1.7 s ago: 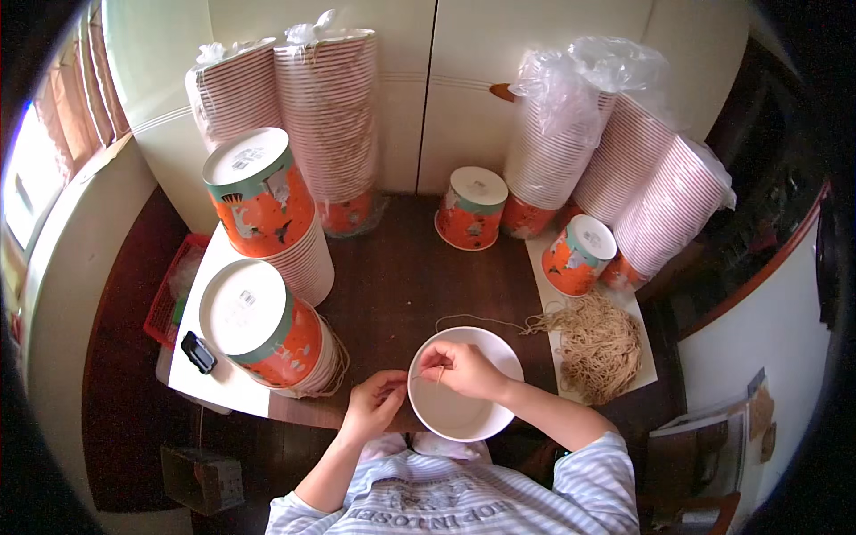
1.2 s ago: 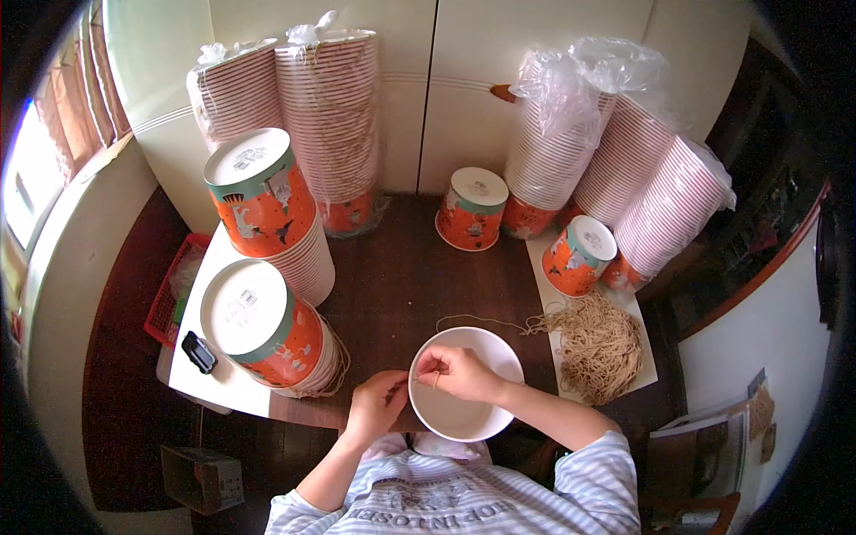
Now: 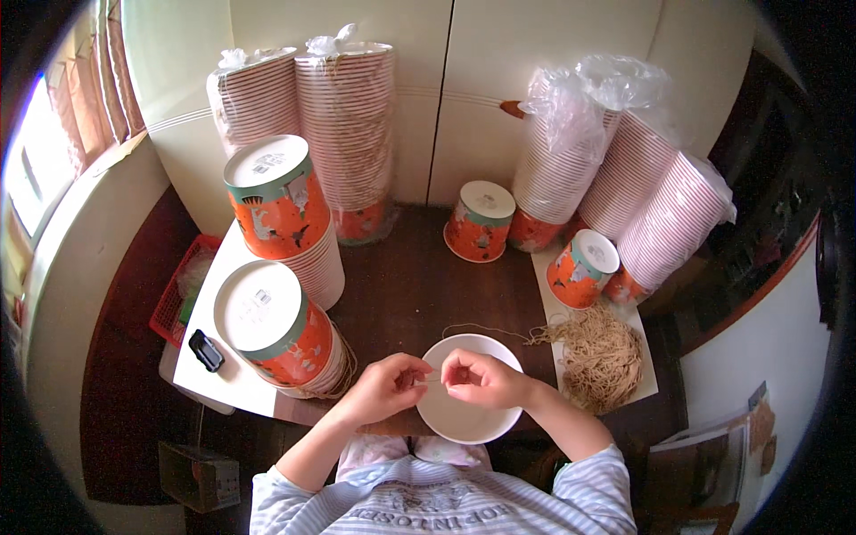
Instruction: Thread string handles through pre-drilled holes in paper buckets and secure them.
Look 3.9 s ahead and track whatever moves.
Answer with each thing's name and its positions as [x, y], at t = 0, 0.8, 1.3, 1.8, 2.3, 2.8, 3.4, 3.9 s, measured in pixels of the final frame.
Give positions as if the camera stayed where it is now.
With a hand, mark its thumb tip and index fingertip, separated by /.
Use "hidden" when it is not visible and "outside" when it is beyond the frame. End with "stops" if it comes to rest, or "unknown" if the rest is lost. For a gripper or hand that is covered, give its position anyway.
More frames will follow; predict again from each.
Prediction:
orange paper bucket with green band: [468, 389] [470, 385] [461, 376] [437, 342] stops
tan twine string: [436, 379] [433, 388] [410, 412] [408, 406] [418, 381] [406, 386] stops
left hand: [426, 391]/[427, 371] [423, 379]/[421, 382] [410, 380]/[404, 383] [403, 371]/[399, 372] [406, 375]/[400, 372] [391, 381]/[388, 372] [386, 376]/[395, 377] [391, 374]/[391, 368]
right hand: [449, 392]/[445, 383] [442, 398]/[444, 394] [426, 434]/[424, 430] [419, 431]/[420, 422] [409, 385]/[414, 376] [417, 379]/[425, 372] stops

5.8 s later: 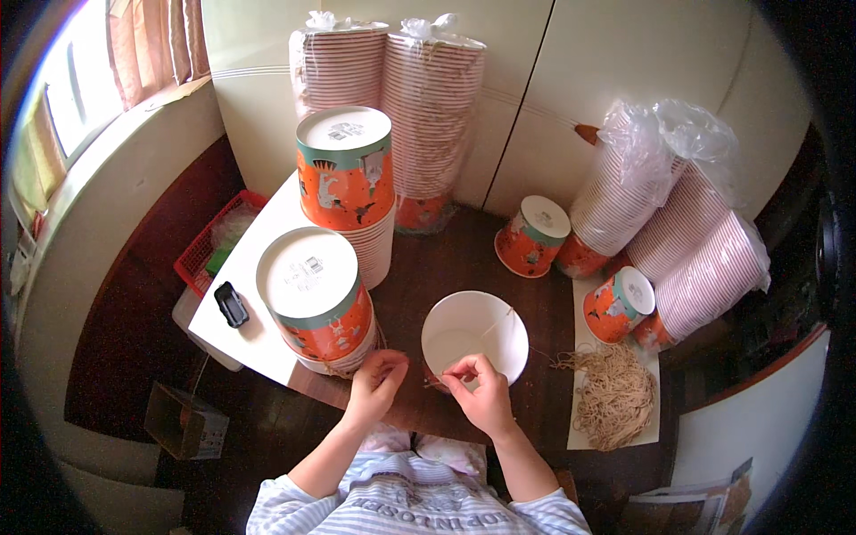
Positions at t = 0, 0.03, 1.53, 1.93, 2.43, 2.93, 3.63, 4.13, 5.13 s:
tan twine string: [435, 383] [436, 384] [444, 373] [443, 373] [449, 374] [442, 373] [427, 379] [421, 368] [452, 357]
left hand: [408, 368]/[406, 359] [403, 369]/[401, 360] [437, 376]/[436, 369] [434, 375]/[435, 374] [436, 369]/[438, 373] [433, 376]/[436, 374] [413, 371]/[412, 370] [400, 356]/[398, 361] [438, 366]/[442, 353]
right hand: [445, 376]/[458, 370] [445, 376]/[457, 370] [444, 373]/[457, 367] [448, 372]/[458, 362] [447, 383]/[454, 365] [448, 373]/[452, 369] [442, 375]/[445, 372] [453, 366]/[457, 364] [455, 357]/[458, 353]

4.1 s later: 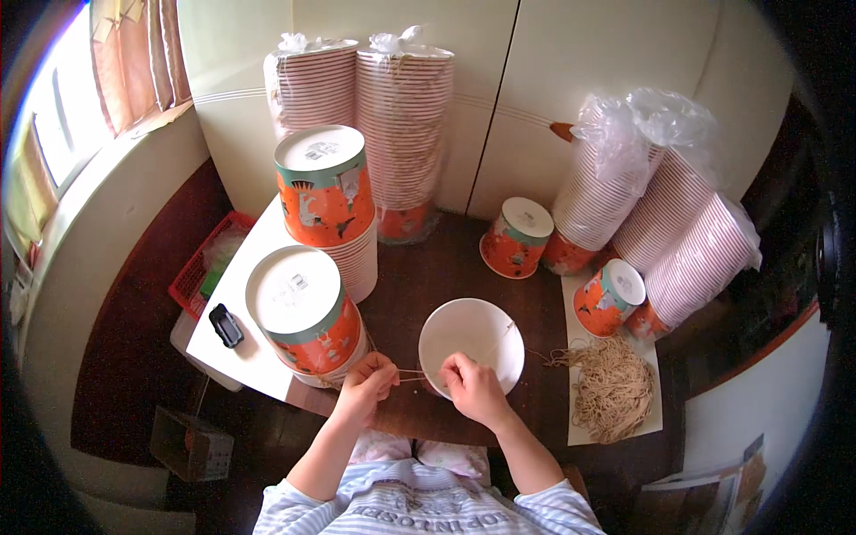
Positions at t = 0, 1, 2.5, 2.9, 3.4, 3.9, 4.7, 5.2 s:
orange paper bucket with green band: [471, 350] [447, 343] [446, 347] [448, 346] [469, 348] [469, 347] [415, 408] [310, 285]
tan twine string: [412, 376] [440, 363] [411, 390] [415, 402] [424, 397] [432, 394] [426, 329] hidden
left hand: [390, 366]/[389, 371] [427, 373]/[429, 360] [408, 400]/[414, 398] [407, 383]/[413, 382] [423, 373]/[423, 373] [412, 363]/[413, 359] [316, 353]/[324, 354] [250, 296]/[258, 290]
right hand: [443, 372]/[447, 370] [444, 362]/[447, 359] [414, 421]/[413, 411] [424, 423]/[420, 414] [426, 425]/[425, 417] [440, 421]/[437, 412] [493, 317]/[477, 334] [348, 264]/[354, 268]

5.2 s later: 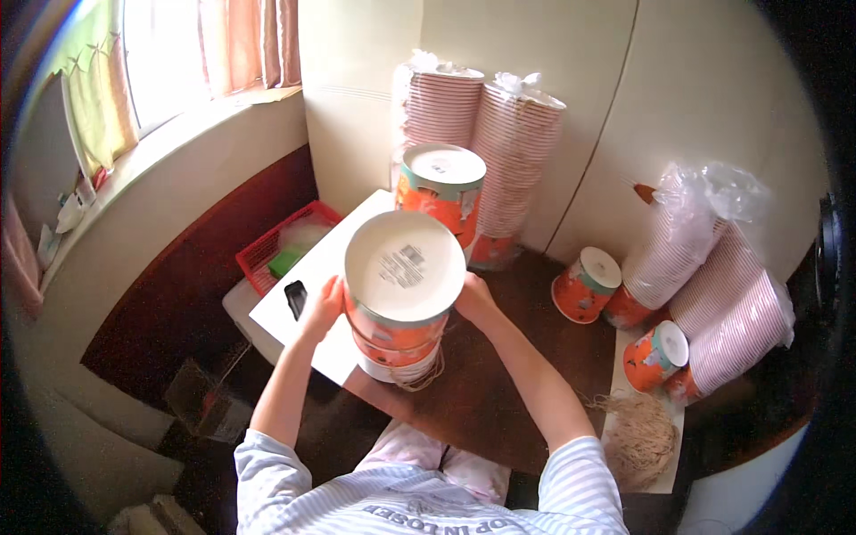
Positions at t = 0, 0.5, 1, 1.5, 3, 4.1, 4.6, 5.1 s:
orange paper bucket with green band: [403, 284] [401, 299] [403, 303] [401, 304] [395, 300] stops
orange paper bucket with green band: [587, 285] [587, 285] [587, 285] [587, 285] [569, 355] [571, 424] [568, 397] [573, 379]
left hand: [339, 279]/[346, 276] [350, 297]/[355, 295] [355, 300]/[361, 299] [354, 302]/[356, 302] [451, 418]/[448, 412] [503, 484]/[513, 481] [518, 463]/[542, 459] [536, 444]/[544, 434]
right hand: [442, 274]/[445, 279] [447, 301]/[445, 309] [448, 310]/[447, 313] [442, 310]/[444, 312] [631, 363]/[618, 347] [604, 418]/[601, 393] [610, 413]/[605, 394] [606, 403]/[613, 397]

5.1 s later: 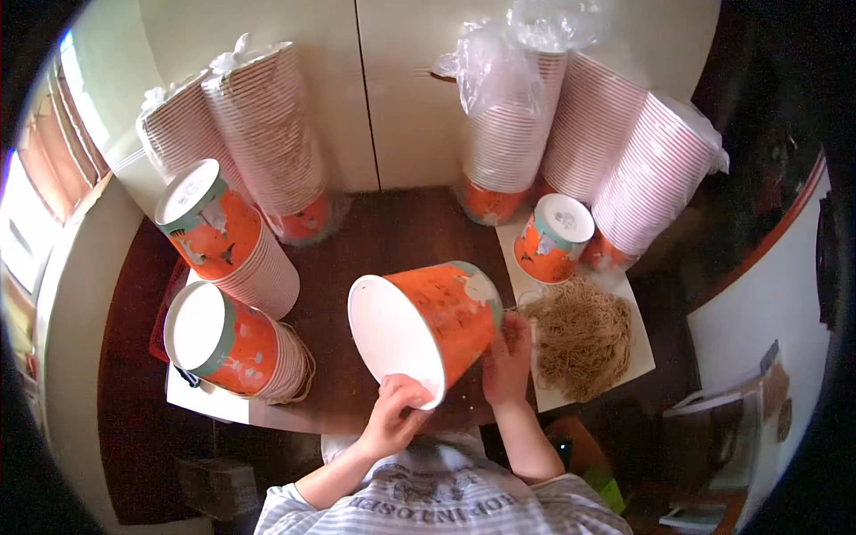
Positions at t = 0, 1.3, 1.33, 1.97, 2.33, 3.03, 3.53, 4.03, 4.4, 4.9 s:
orange paper bucket with green band: [425, 329] [356, 365] [359, 366] [370, 369] [414, 380] [452, 383] stops
tan twine string: hidden [435, 321] [433, 320] [470, 332] [458, 335] [452, 329] [450, 331] [485, 337] [488, 343] [484, 351]
left hand: [427, 411]/[424, 400] [361, 426]/[367, 417] [364, 427]/[370, 418] [318, 364]/[323, 354] [356, 399]/[364, 395] [364, 405]/[368, 394] [385, 403]/[401, 388] [388, 408]/[396, 390] [387, 411]/[393, 390] [385, 411]/[389, 390]
right hand: [492, 331]/[500, 318] [462, 345]/[461, 339] [456, 344]/[455, 338] [472, 335]/[465, 331] [450, 347]/[448, 342] [455, 343]/[453, 340] [451, 348]/[449, 345] [416, 390]/[420, 386] [412, 382]/[417, 377] [410, 379]/[412, 380]

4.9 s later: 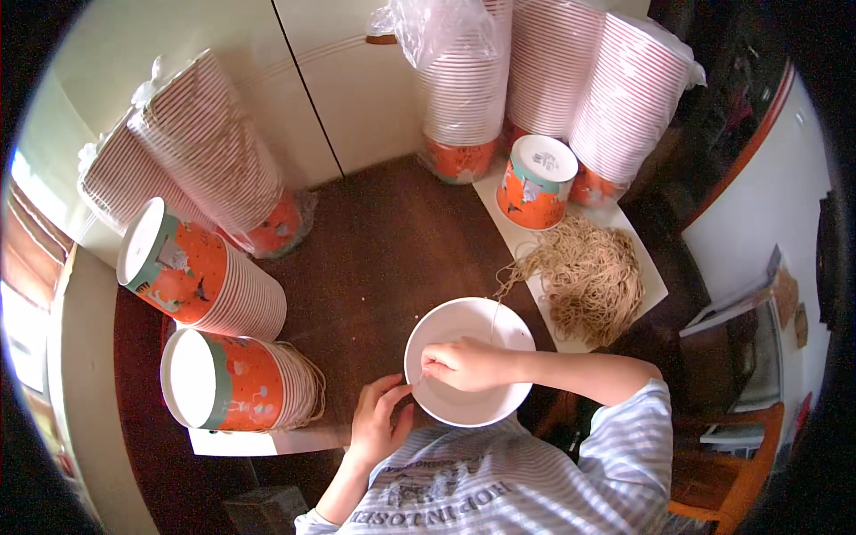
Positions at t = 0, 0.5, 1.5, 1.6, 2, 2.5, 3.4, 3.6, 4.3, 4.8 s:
tan twine string: [494, 317] [495, 317] [494, 319] [494, 318] [399, 392] [411, 385] [407, 398] [408, 401] [409, 375] [402, 373]
left hand: [408, 407]/[406, 386] [410, 407]/[406, 385] [409, 394]/[406, 387] [408, 394]/[406, 387] [351, 407]/[361, 408] [407, 388]/[406, 372] [392, 376]/[391, 377] [396, 382]/[392, 382] [398, 382]/[396, 373] [387, 385]/[379, 373]
right hand: [425, 369]/[428, 368] [423, 372]/[426, 372] [427, 371]/[430, 371] [427, 371]/[429, 371] [433, 384]/[430, 371] [433, 387]/[422, 380] [427, 415]/[428, 412] [416, 417]/[425, 404] [418, 382]/[421, 374] [417, 380]/[420, 374]

